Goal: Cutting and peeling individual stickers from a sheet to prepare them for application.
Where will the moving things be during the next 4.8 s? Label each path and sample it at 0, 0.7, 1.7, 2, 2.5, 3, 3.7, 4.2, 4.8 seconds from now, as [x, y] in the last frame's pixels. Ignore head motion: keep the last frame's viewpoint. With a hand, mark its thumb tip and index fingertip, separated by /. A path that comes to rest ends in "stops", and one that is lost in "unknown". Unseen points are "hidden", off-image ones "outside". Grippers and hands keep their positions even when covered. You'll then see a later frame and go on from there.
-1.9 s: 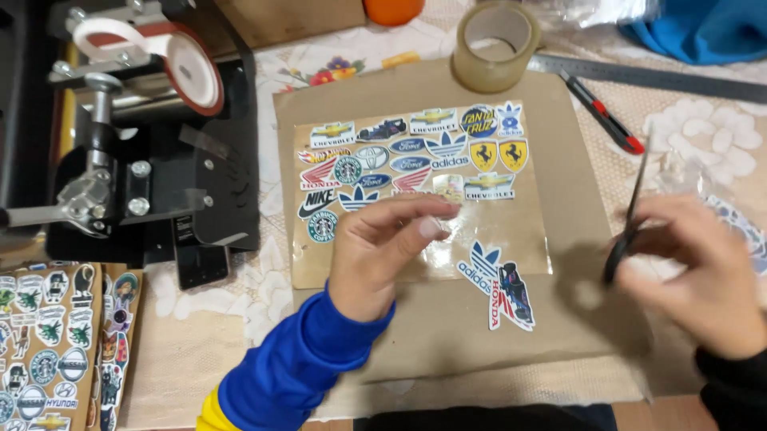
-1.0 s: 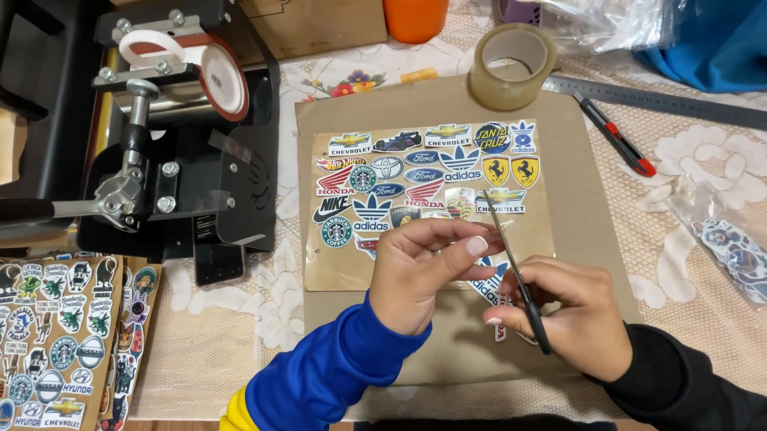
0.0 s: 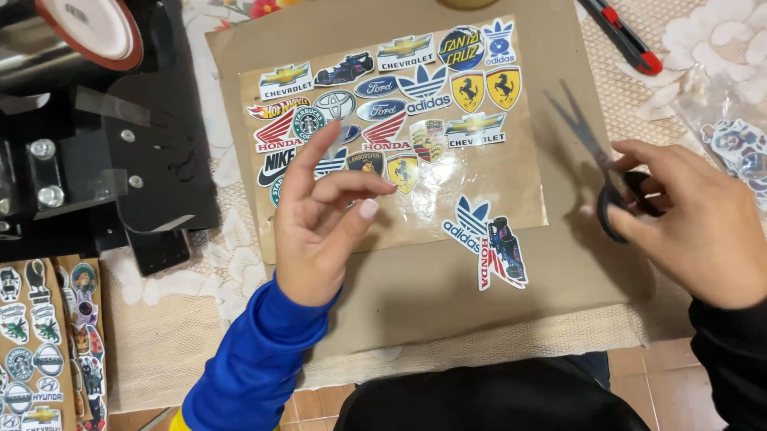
dark race car sticker: [507, 250] [511, 243] [504, 292] [488, 298] [409, 349] [417, 292] [481, 158] [478, 156] [468, 161]
left hand: [371, 204]/[331, 130] [344, 270]/[305, 212] [480, 384]/[496, 370] [489, 363]/[493, 352] [390, 342]/[325, 330] [388, 308]/[381, 301] [463, 220]/[454, 164] [464, 230]/[460, 164] [392, 169]/[390, 155]
right hand: [611, 206]/[616, 149] [536, 241]/[520, 225] [567, 355]/[531, 336] [547, 353]/[516, 339] [469, 376]/[447, 363] [469, 292]/[451, 287] [493, 159]/[510, 132] [486, 159]/[506, 131] [618, 141]/[622, 116]

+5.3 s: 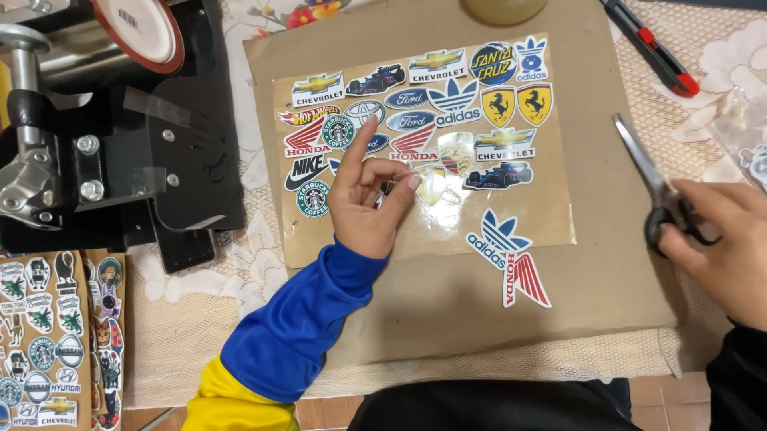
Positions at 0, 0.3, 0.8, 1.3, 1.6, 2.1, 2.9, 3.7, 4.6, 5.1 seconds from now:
black-handled scissors: [663, 195] [632, 246] [498, 270] [506, 254] [488, 297] [493, 293] [667, 168] stops
blue Adidas sticker: [497, 239] [497, 239] [497, 239] [497, 239] [497, 239] [497, 239] [497, 239] [485, 243] [464, 270] [466, 267]
small strip of clear tape: [419, 175] [442, 181] [472, 223] [478, 224] hidden hidden hidden hidden hidden hidden
left hand: [418, 179]/[369, 121] [433, 197]/[425, 181] [460, 234]/[452, 222] [461, 235]/[459, 222] [437, 205]/[452, 199] [441, 209]/[454, 198] [416, 210]/[422, 204] [420, 255]/[367, 185] [440, 314]/[446, 310] [443, 300]/[442, 298]
right hand: [671, 223]/[674, 185] [573, 296]/[594, 250] [470, 323]/[493, 283] [470, 301]/[499, 284] [520, 363]/[492, 337] [537, 348]/[495, 338] [570, 254]/[576, 227] [506, 237]/[507, 228] [488, 301]/[477, 289] [496, 298]/[480, 289]

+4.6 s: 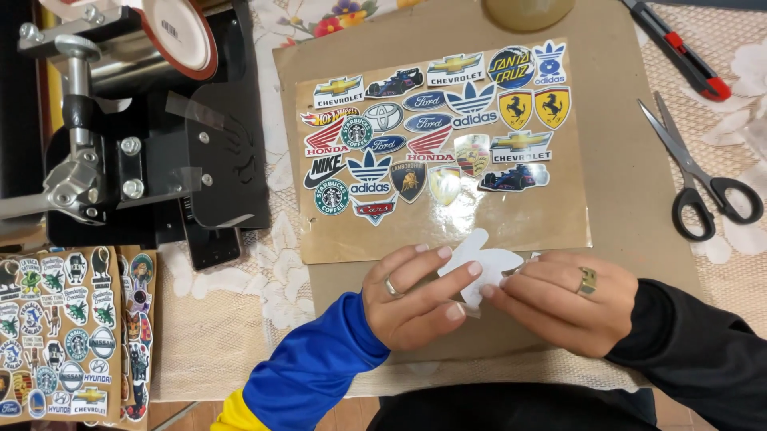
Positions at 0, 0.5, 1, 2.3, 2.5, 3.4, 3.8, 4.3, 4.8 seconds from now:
blue Adidas sticker: [479, 268] [481, 266] [484, 309] [336, 244] [339, 244] [336, 246] [339, 243] stops
small strip of clear tape: hidden hidden hidden hidden hidden hidden hidden [394, 331] [496, 329]
left hand: [455, 312]/[461, 307] [458, 299]/[457, 296] [414, 411]/[442, 342] [368, 327]/[298, 279] [363, 327]/[301, 271] [353, 323]/[264, 281] [360, 327]/[286, 266] [363, 426]/[386, 335] [481, 420]/[485, 327]
right hand: [503, 300]/[492, 288] [510, 297]/[495, 288] [519, 337]/[495, 332] [340, 243]/[339, 205] [345, 240]/[342, 204] [336, 234]/[351, 236] [342, 245]/[348, 219] [422, 350]/[412, 327] [513, 332]/[505, 334]

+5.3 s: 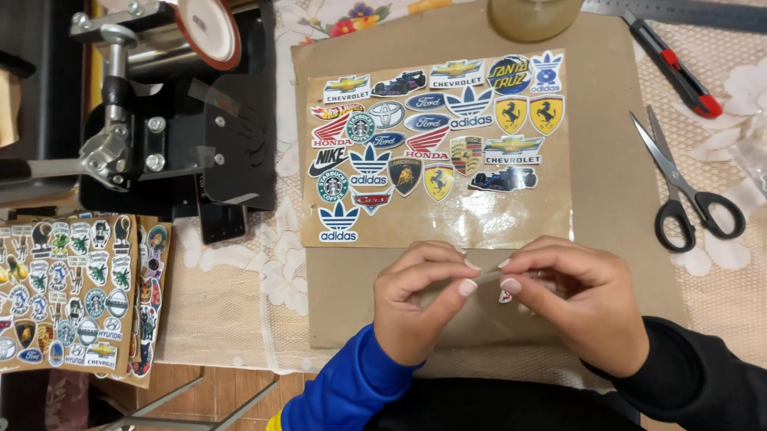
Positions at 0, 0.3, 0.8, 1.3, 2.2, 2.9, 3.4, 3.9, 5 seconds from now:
black-handled scissors: [681, 183] [681, 183] [673, 187] [608, 335] [540, 292] [520, 322] [651, 193] stops
red Honda wing sticker: [508, 292] [508, 292] [508, 292] [508, 292] [508, 292] [508, 292] [508, 292] [524, 279] [513, 273]
small strip of clear tape: [489, 273] [502, 269] [494, 242] [505, 249] [511, 254] hidden hidden hidden hidden
left hand: [473, 281]/[476, 271] [493, 276]/[490, 268] [466, 257]/[476, 243] [483, 259]/[489, 251] [494, 251]/[502, 245] [469, 258]/[468, 206] [415, 265]/[405, 227] [421, 273]/[415, 238] [509, 327]/[504, 330]
right hand: [506, 286]/[503, 275] [515, 281]/[514, 270] [685, 234]/[691, 193] [556, 346]/[581, 302] [508, 332]/[526, 302] [546, 388]/[520, 363] [658, 228]/[671, 199] [531, 298]/[518, 248] [539, 350]/[522, 324]

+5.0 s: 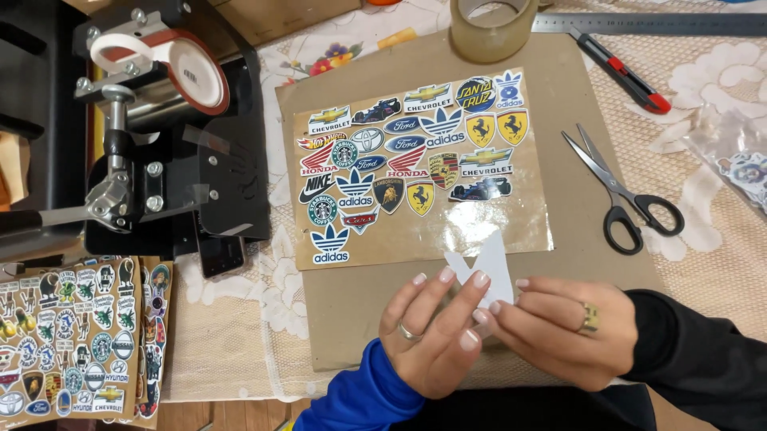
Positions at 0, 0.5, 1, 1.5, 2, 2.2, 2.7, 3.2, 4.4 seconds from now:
red Honda wing sticker: [484, 273] [494, 270] [450, 275] [404, 254] [371, 251] [373, 250] [365, 252] [374, 255] [377, 247]
left hand: [482, 322]/[474, 323] [466, 335]/[475, 318] [434, 286]/[361, 235] [366, 305]/[302, 274] [405, 317]/[328, 271] [403, 318]/[332, 269] [401, 313]/[344, 258] [395, 319]/[326, 258] [237, 280]/[157, 296]
right hand: [511, 340]/[495, 318] [493, 343]/[486, 318] [471, 277]/[465, 271] [413, 238]/[409, 211] [380, 235]/[376, 204] [379, 236]/[376, 203] [374, 240]/[380, 221] [377, 236]/[376, 224] [428, 243]/[424, 221]

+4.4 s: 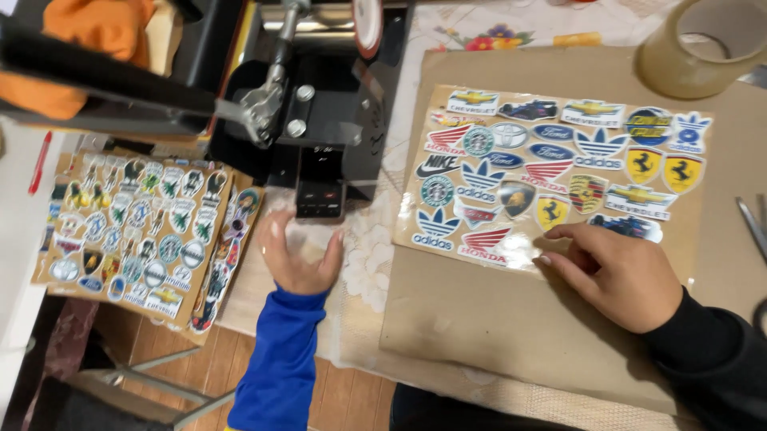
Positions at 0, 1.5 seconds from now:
right hand: [552, 262]/[552, 238] outside

